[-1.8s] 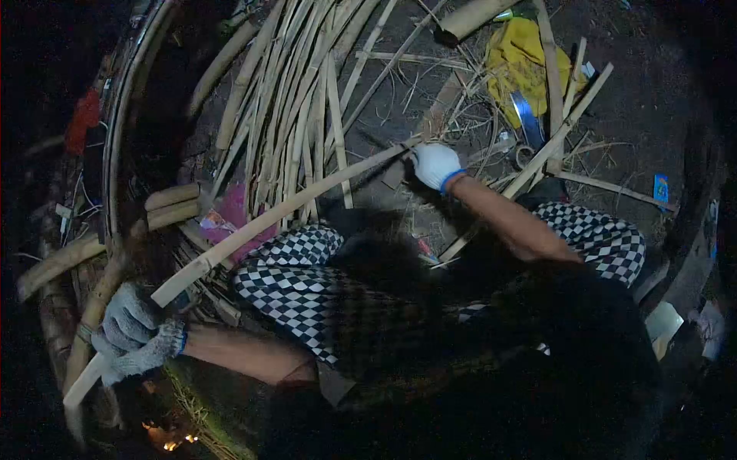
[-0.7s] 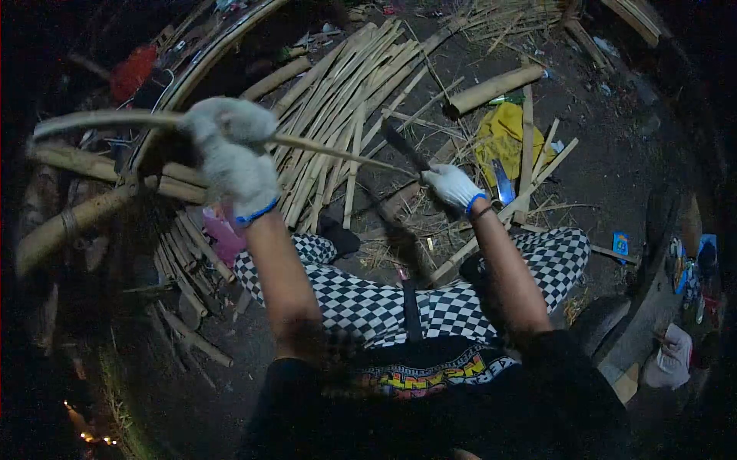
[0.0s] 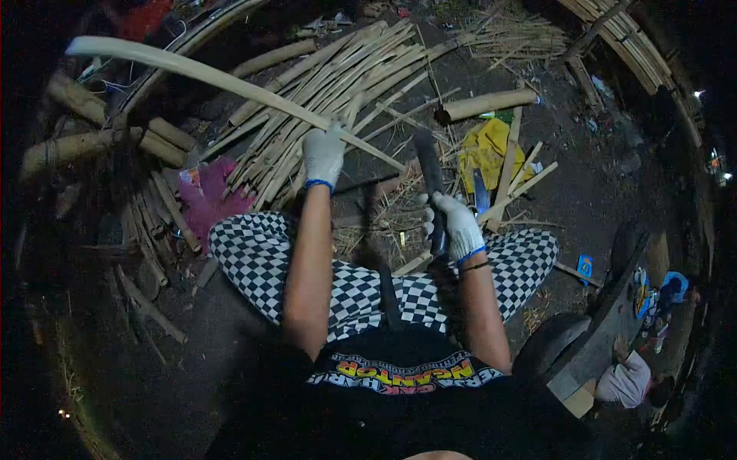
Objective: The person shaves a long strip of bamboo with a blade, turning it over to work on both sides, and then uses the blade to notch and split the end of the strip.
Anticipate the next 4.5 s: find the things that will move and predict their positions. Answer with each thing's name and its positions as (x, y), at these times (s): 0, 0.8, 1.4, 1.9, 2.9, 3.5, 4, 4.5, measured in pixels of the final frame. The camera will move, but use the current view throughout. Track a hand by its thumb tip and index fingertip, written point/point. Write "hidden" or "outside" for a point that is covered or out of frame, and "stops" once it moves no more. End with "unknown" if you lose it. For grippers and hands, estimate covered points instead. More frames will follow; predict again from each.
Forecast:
machete-like knife: (431, 175) (475, 138) (482, 133) (485, 122) (505, 128) (500, 109) (513, 122) (411, 144)
long flat bamboo strip: (267, 98) (322, 169) (346, 149) (348, 163) (322, 169) (328, 189) (295, 200) (312, 198)
left hand: (337, 120)/(343, 126) (200, 205)/(214, 197) (296, 161)/(307, 169) (336, 180)/(323, 165) (303, 194)/(285, 191) (301, 221)/(281, 223) (285, 223)/(266, 223) (316, 207)/(298, 207)
right hand: (436, 195)/(423, 197) (481, 140)/(462, 144) (472, 140)/(454, 129) (479, 129)/(459, 121) (479, 137)/(480, 134) (478, 115)/(478, 118) (502, 135)/(496, 134) (430, 162)/(424, 170)

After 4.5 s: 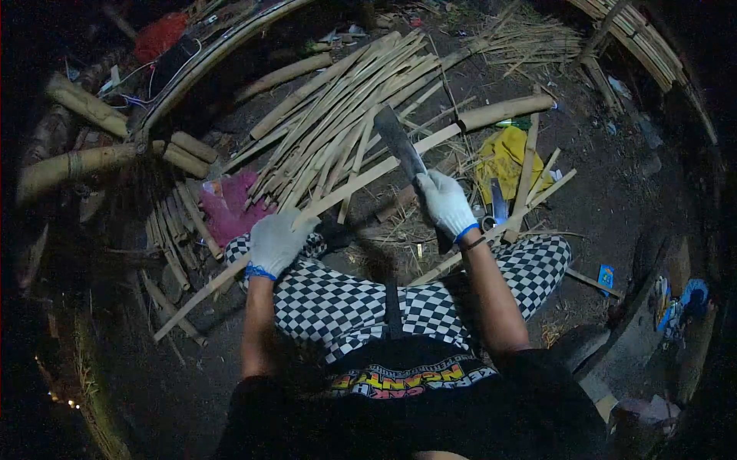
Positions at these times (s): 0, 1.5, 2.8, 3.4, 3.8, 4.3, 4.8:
machete-like knife: (407, 155) (418, 170) (495, 159) (436, 154) (441, 138) (448, 151) (346, 164)
long flat bamboo strip: (311, 212) (340, 209) (252, 109) (331, 124) (345, 163) (319, 187) (323, 207)
left hand: (314, 220)/(300, 221) (359, 210)/(337, 213) (268, 99)/(262, 96) (216, 153)/(233, 141) (258, 192)/(263, 188) (303, 205)/(295, 201) (318, 220)/(308, 226)
right hand: (425, 172)/(422, 181) (434, 181)/(427, 196) (489, 175)/(480, 179) (436, 154)/(427, 168) (438, 139)/(427, 148) (420, 165)/(420, 166) (371, 199)/(378, 189)

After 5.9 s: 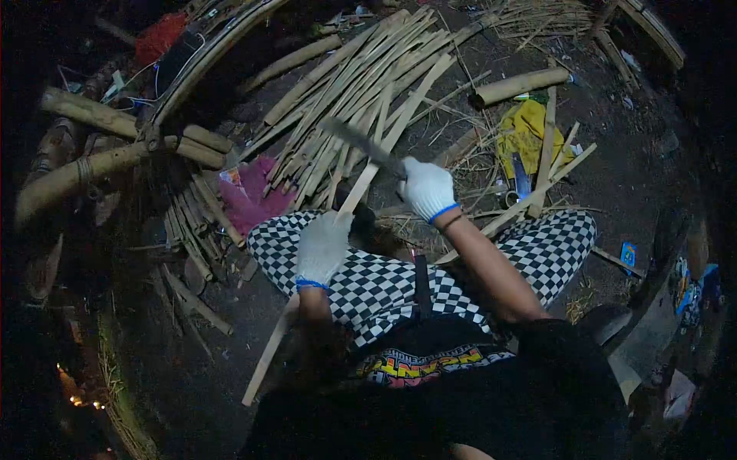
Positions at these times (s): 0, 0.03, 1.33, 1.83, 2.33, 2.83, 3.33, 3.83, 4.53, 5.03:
machete-like knife: (372, 151) (377, 143) (391, 138) (373, 160) (373, 149) (350, 203) (370, 141) (353, 190) (400, 102) (383, 114)
long flat bamboo strip: (351, 201) (351, 202) (350, 199) (343, 205) (350, 207) (352, 197) (348, 201) (352, 208) (351, 197) (337, 194)
left hand: (347, 215)/(340, 227) (348, 215)/(341, 226) (352, 216)/(339, 231) (352, 217)/(338, 234) (345, 234)/(343, 229) (341, 248)/(328, 252) (347, 241)/(334, 247) (342, 262)/(328, 265) (319, 285)/(324, 283) (306, 287)/(297, 293)
right hand: (402, 184)/(409, 176) (404, 183)/(410, 175) (406, 178)/(415, 175) (401, 190)/(408, 182) (401, 181)/(406, 173) (399, 200)/(400, 191) (400, 180)/(402, 171) (398, 190)/(399, 181) (430, 137)/(432, 132) (421, 139)/(423, 133)

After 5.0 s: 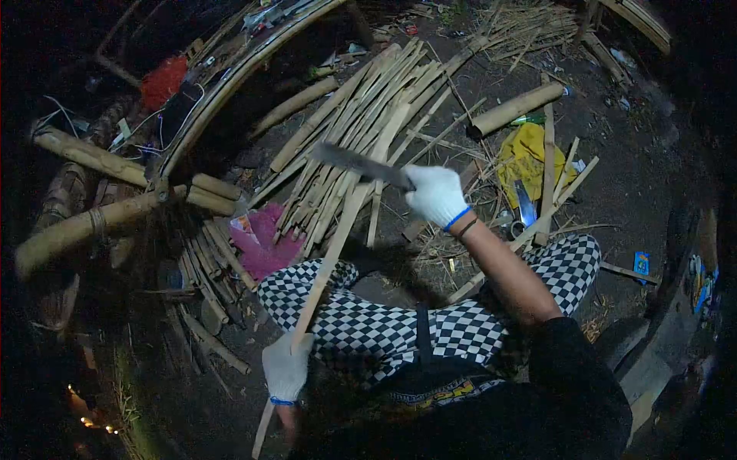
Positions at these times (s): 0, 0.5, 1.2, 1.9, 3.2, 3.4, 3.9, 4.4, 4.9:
machete-like knife: (371, 168) (377, 162) (363, 172) (370, 162) (409, 162) (403, 199) (391, 246) (467, 102) (482, 185)
long flat bamboo strip: (334, 250) (321, 249) (330, 259) (329, 257) (321, 291) (276, 303) (301, 123) (493, 9) hidden
left hand: (308, 339)/(302, 343) (298, 349)/(290, 355) (312, 299)/(308, 307) (291, 332)/(290, 342) (297, 327)/(288, 326) (271, 317)/(260, 308) (268, 174)/(255, 135) (272, 279)/(254, 262) (310, 203)/(299, 196)
right hand: (410, 189)/(412, 182) (412, 176)/(414, 168) (396, 207)/(400, 200) (417, 176)/(419, 168) (407, 198)/(419, 190) (407, 231)/(415, 205) (388, 264)/(396, 258) (480, 53)/(476, 59) (477, 193)/(481, 203)

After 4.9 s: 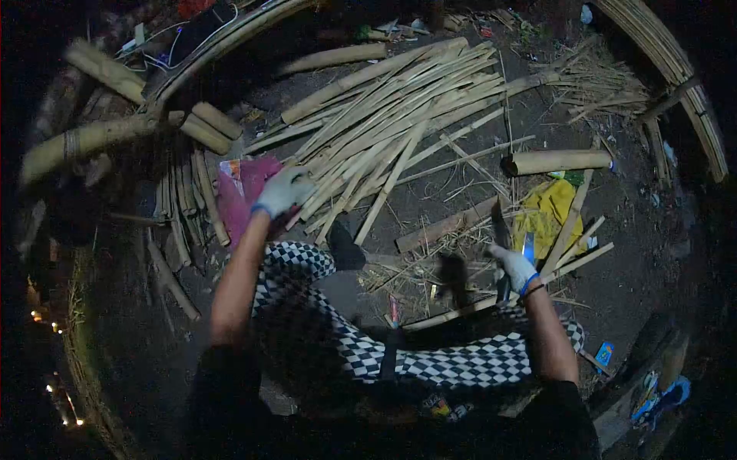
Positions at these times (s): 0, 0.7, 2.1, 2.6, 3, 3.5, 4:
machete-like knife: (501, 239) (495, 234) (413, 151) (416, 150) (414, 145) (396, 162) (503, 220)
wide bamboo strip with node: hidden hidden (373, 50) (302, 11) (297, 44) hidden (285, 100)
thin narrow bamboo strip: hidden hidden (488, 161) (488, 161) (486, 149) (434, 126) (383, 160)
left hand: (311, 189)/(302, 174) (370, 118)/(365, 109) outside unknown
right hand: (493, 245)/(491, 256) (491, 256)/(493, 257) (420, 186)/(421, 189) (404, 164)/(407, 183) (393, 154)/(394, 163) (398, 171)/(405, 176) (483, 231)/(475, 240)

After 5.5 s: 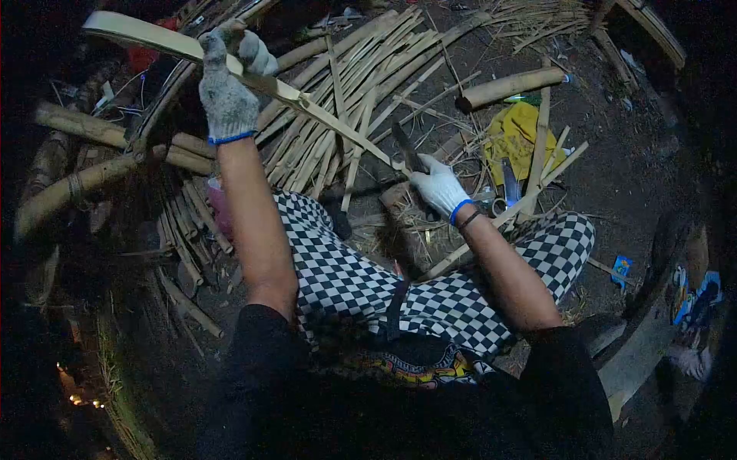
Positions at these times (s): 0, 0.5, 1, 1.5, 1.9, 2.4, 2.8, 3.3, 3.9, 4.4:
machete-like knife: (409, 152) (354, 124) (302, 104) (330, 124) (306, 103) (326, 115) (307, 111) (352, 132) (359, 143) (349, 142)
wide bamboo strip with node: (271, 86) (256, 90) (265, 106) (261, 105) (270, 104) (268, 100) (265, 99) (260, 106) stops
left hand: (201, 42)/(238, 27) (217, 40)/(241, 57) (201, 72)/(231, 84) (200, 70)/(226, 83) (206, 68)/(237, 79) (212, 59)/(231, 75) (204, 62)/(229, 78) (195, 69)/(221, 84) (192, 72)/(217, 86) (194, 73)/(214, 91)
right hand: (412, 173)/(414, 163) (378, 167)/(378, 146) (331, 160)/(333, 145) (347, 167)/(350, 154) (337, 153)/(341, 142) (346, 157)/(348, 144) (342, 158)/(345, 148) (364, 160)/(365, 152) (369, 169)/(371, 165) (369, 166)/(367, 155)

